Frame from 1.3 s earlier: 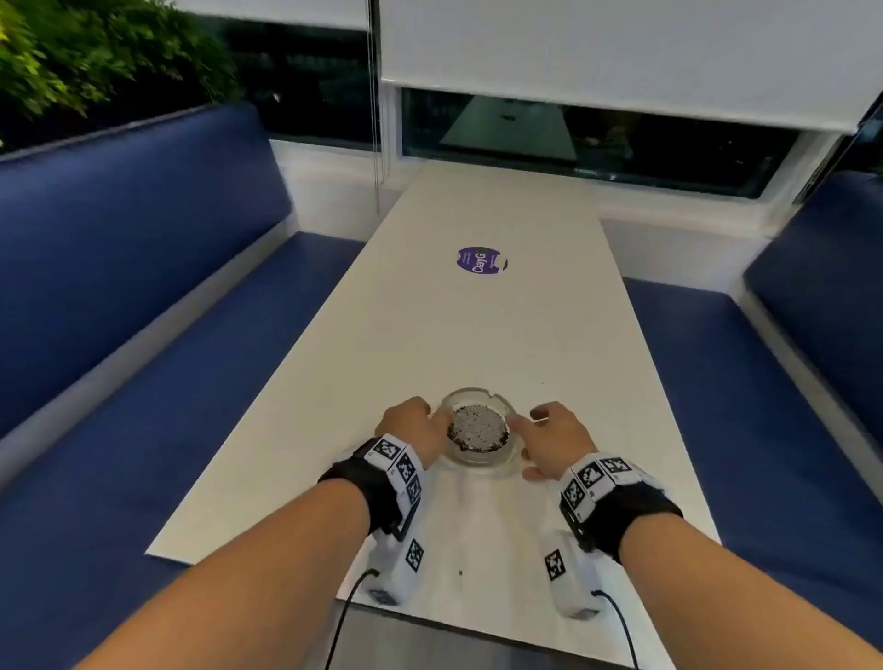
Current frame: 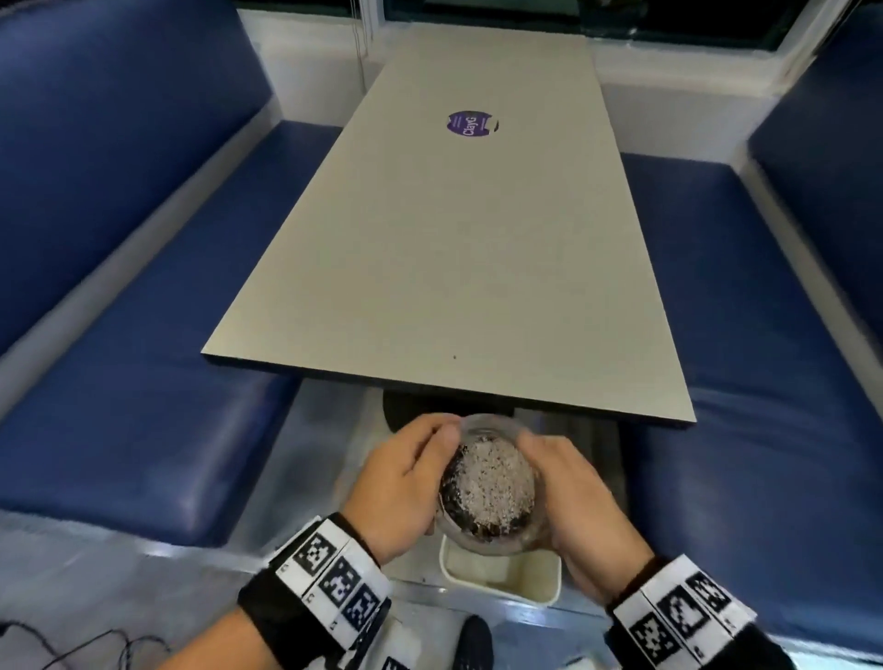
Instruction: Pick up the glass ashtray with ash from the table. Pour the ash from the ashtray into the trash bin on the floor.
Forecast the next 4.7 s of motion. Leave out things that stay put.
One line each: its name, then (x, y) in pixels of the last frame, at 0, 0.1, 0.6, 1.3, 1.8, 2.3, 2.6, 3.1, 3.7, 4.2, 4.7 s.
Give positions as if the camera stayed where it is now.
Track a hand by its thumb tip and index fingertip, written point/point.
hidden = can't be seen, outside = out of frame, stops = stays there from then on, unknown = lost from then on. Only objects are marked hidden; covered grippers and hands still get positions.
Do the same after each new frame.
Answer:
round glass ashtray: (490, 485) (474, 546) (481, 595) (506, 553) (494, 557) (489, 560) (490, 559) (507, 551) hidden hidden hidden
left hand: (451, 426)/(474, 429) (442, 483)/(465, 484) (431, 542)/(439, 543) (438, 575)/(447, 589) outside/(387, 655) outside outside outside unknown
right hand: (514, 429)/(501, 443) (491, 492)/(485, 493) (504, 557)/(489, 546) (523, 527)/(512, 520) (505, 531)/(497, 527) (495, 531)/(491, 526) (498, 529)/(494, 525) (513, 526)/(510, 520) unknown

